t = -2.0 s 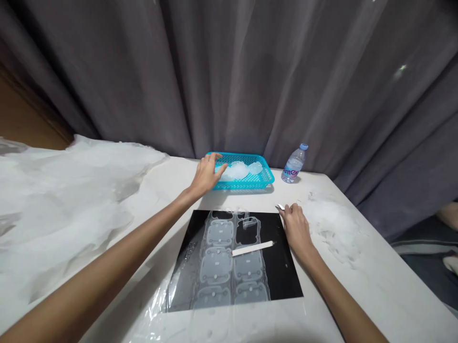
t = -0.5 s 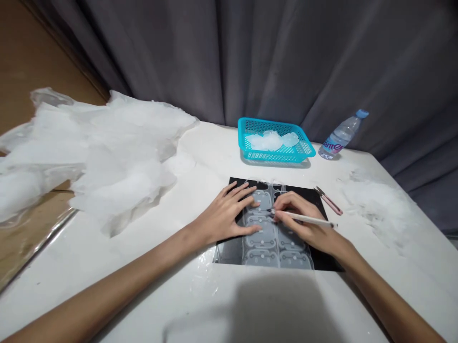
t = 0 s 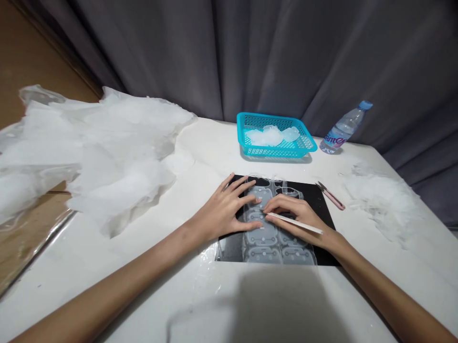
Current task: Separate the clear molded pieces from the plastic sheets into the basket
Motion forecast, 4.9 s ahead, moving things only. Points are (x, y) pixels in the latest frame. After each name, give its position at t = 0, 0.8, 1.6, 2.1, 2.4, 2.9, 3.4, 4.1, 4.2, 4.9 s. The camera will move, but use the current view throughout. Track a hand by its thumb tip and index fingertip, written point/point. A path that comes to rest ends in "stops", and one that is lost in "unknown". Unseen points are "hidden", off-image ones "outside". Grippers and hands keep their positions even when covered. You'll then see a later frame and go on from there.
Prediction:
white craft knife: (294, 223) (289, 229) (289, 234) (293, 238) (293, 236) (304, 213) (312, 214) (286, 220) (286, 220) (281, 223)
clear molded plastic piece: (259, 199) (259, 199) (259, 199) (259, 199) (255, 199) (256, 187) (254, 200) stops
left hand: (263, 228)/(260, 202) (262, 226)/(259, 202) (262, 220)/(259, 200) (254, 210)/(243, 209) (257, 211)/(243, 221) (254, 198)/(242, 207) (259, 198)/(264, 198) (261, 194)/(263, 202) (264, 198)/(263, 202) (264, 204)/(261, 205)
right hand: (270, 216)/(266, 216) (269, 220)/(260, 219) (270, 220)/(260, 215) (264, 217)/(253, 211) (265, 209)/(258, 206) (278, 198)/(268, 195) (293, 194)/(277, 189) (270, 205)/(270, 208) stops

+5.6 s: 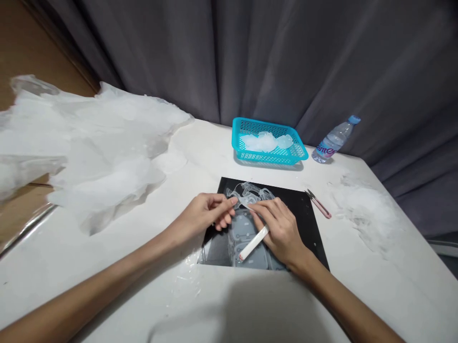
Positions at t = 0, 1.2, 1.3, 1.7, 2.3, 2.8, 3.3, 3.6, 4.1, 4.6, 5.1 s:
white craft knife: (255, 243) (243, 229) (242, 239) (250, 206) (251, 205) (255, 186) (266, 177) (259, 193) (257, 181) (313, 216) (285, 262)
clear molded plastic sheet: (252, 230) (261, 225) (261, 226) (265, 237) (268, 237) (267, 235) (268, 235) (267, 235) (269, 233) (268, 223) (268, 223)
clear molded plastic piece: (240, 200) (243, 205) (241, 209) (246, 224) (249, 228) (253, 218) (249, 216) (246, 214) (258, 229) (239, 226) (243, 236)
left hand: (242, 200)/(234, 216) (246, 201)/(248, 211) (249, 208)/(252, 204) (247, 216)/(246, 208) (248, 219)/(243, 203) (247, 225)/(248, 225) (251, 212)/(250, 211) (250, 209)/(247, 210) (252, 231)/(255, 234) (245, 220)/(240, 217) (255, 225)/(243, 227)
right hand: (255, 214)/(248, 209) (249, 219)/(245, 221) (247, 223)/(241, 225) (249, 208)/(244, 207) (250, 209)/(252, 215) (258, 193)/(259, 199) (264, 179)/(267, 189) (255, 202)/(260, 210) (262, 187)/(263, 191) (278, 186)/(288, 210) (262, 234)/(260, 230)

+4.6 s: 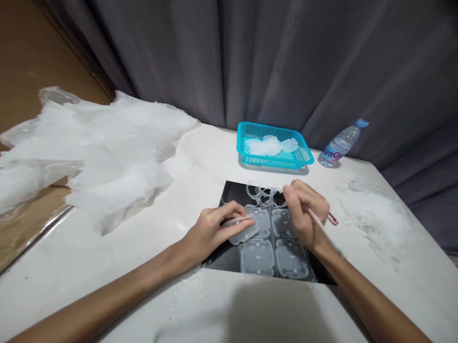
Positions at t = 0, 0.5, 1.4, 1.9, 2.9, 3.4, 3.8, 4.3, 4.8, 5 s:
white craft knife: (318, 223) (289, 269) (274, 281) (278, 284) (289, 272) (290, 278) (291, 278) (289, 270) (290, 277) (290, 279)
clear molded plastic piece: (243, 231) (248, 240) (249, 243) (252, 237) (252, 244) (254, 240) (254, 241) (259, 242) stops
left hand: (249, 225)/(244, 221) (259, 230)/(247, 231) (256, 240)/(256, 238) (251, 236)/(257, 233) (259, 241)/(261, 236) (250, 235)/(268, 234) (251, 235)/(262, 240) (257, 237)/(259, 246) (256, 235)/(260, 247) (255, 236)/(261, 243)
right hand: (282, 192)/(292, 216) (265, 239)/(264, 235) (268, 242)/(264, 242) (271, 240)/(267, 241) (265, 240)/(263, 214) (273, 234)/(270, 235) (274, 235)/(271, 238) (272, 235)/(270, 235) (276, 237)/(273, 243) (276, 237)/(272, 244)

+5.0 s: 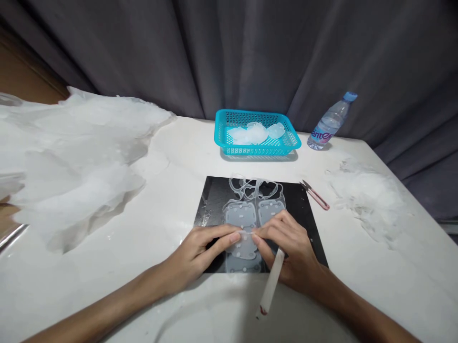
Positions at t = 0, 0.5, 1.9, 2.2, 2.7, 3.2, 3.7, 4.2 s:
white craft knife: (273, 280) (271, 279) (262, 279) (265, 278) (258, 277) (259, 279) (262, 281) (264, 289)
clear molded plastic piece: (242, 243) (242, 241) (232, 241) stops
left hand: (235, 237)/(245, 242) (235, 237)/(246, 240) (231, 233)/(241, 234) (239, 251)/(235, 225) (235, 238)/(234, 224) (237, 237)/(236, 222) (233, 235)/(238, 231) (230, 241)/(241, 235)
right hand: (258, 235)/(254, 244) (258, 235)/(254, 241) (259, 235)/(246, 236) (255, 237)/(247, 239) (250, 239)/(244, 239) (250, 238)/(243, 239) (253, 235)/(247, 236) (254, 239)/(247, 238)

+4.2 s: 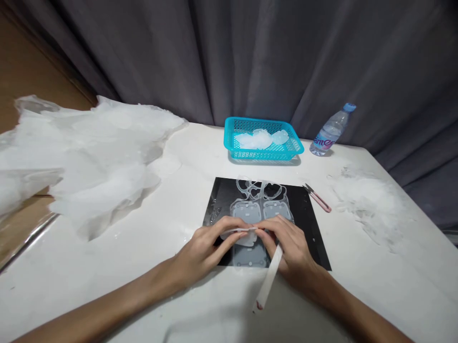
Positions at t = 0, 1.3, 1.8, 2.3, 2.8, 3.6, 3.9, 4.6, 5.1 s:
white craft knife: (270, 276) (271, 265) (291, 248) (294, 280) (287, 289) (393, 190) (429, 204) (306, 236) (300, 238)
clear molded plastic piece: (240, 235) (242, 238) (245, 239) (249, 236) (257, 235) (363, 187) hidden hidden hidden
left hand: (238, 234)/(248, 228) (243, 233)/(246, 230) (251, 226)/(250, 224) (252, 248)/(254, 221) (252, 238)/(265, 216) (250, 252)/(258, 215) (242, 242)/(247, 214) (271, 239)/(273, 209) (271, 239)/(273, 209)
right hand: (260, 233)/(254, 231) (260, 227)/(255, 229) (260, 228)/(259, 219) (259, 245)/(254, 240) (262, 244)/(254, 239) (380, 183)/(382, 184) (430, 178)/(379, 174) (277, 226)/(276, 228) (276, 225)/(272, 227)

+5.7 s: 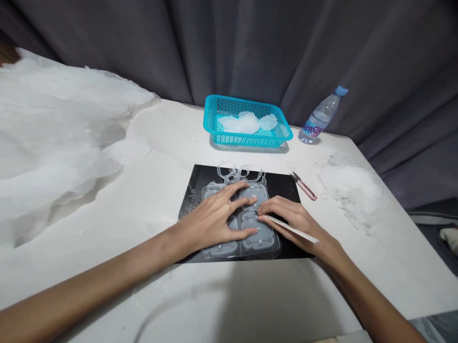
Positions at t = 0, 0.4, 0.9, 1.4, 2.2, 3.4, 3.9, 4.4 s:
white craft knife: (290, 229) (288, 229) (294, 234) (283, 234) (298, 233) (289, 219) (288, 211) (276, 198)
clear molded plastic piece: (254, 197) (254, 197) (254, 197) (254, 197) (245, 194) (247, 198) (245, 204) (254, 215)
left hand: (256, 232)/(255, 201) (256, 229)/(255, 199) (256, 232)/(255, 199) (255, 222)/(255, 192) (252, 181)/(252, 205) (257, 198)/(253, 198) (260, 197)/(251, 205) (254, 206)/(249, 223)
right hand: (264, 221)/(258, 221) (264, 220)/(259, 221) (266, 220)/(262, 222) (259, 216)/(252, 209) (263, 212)/(251, 205) (263, 203)/(261, 206) (274, 197)/(270, 196) (249, 193)/(251, 200)

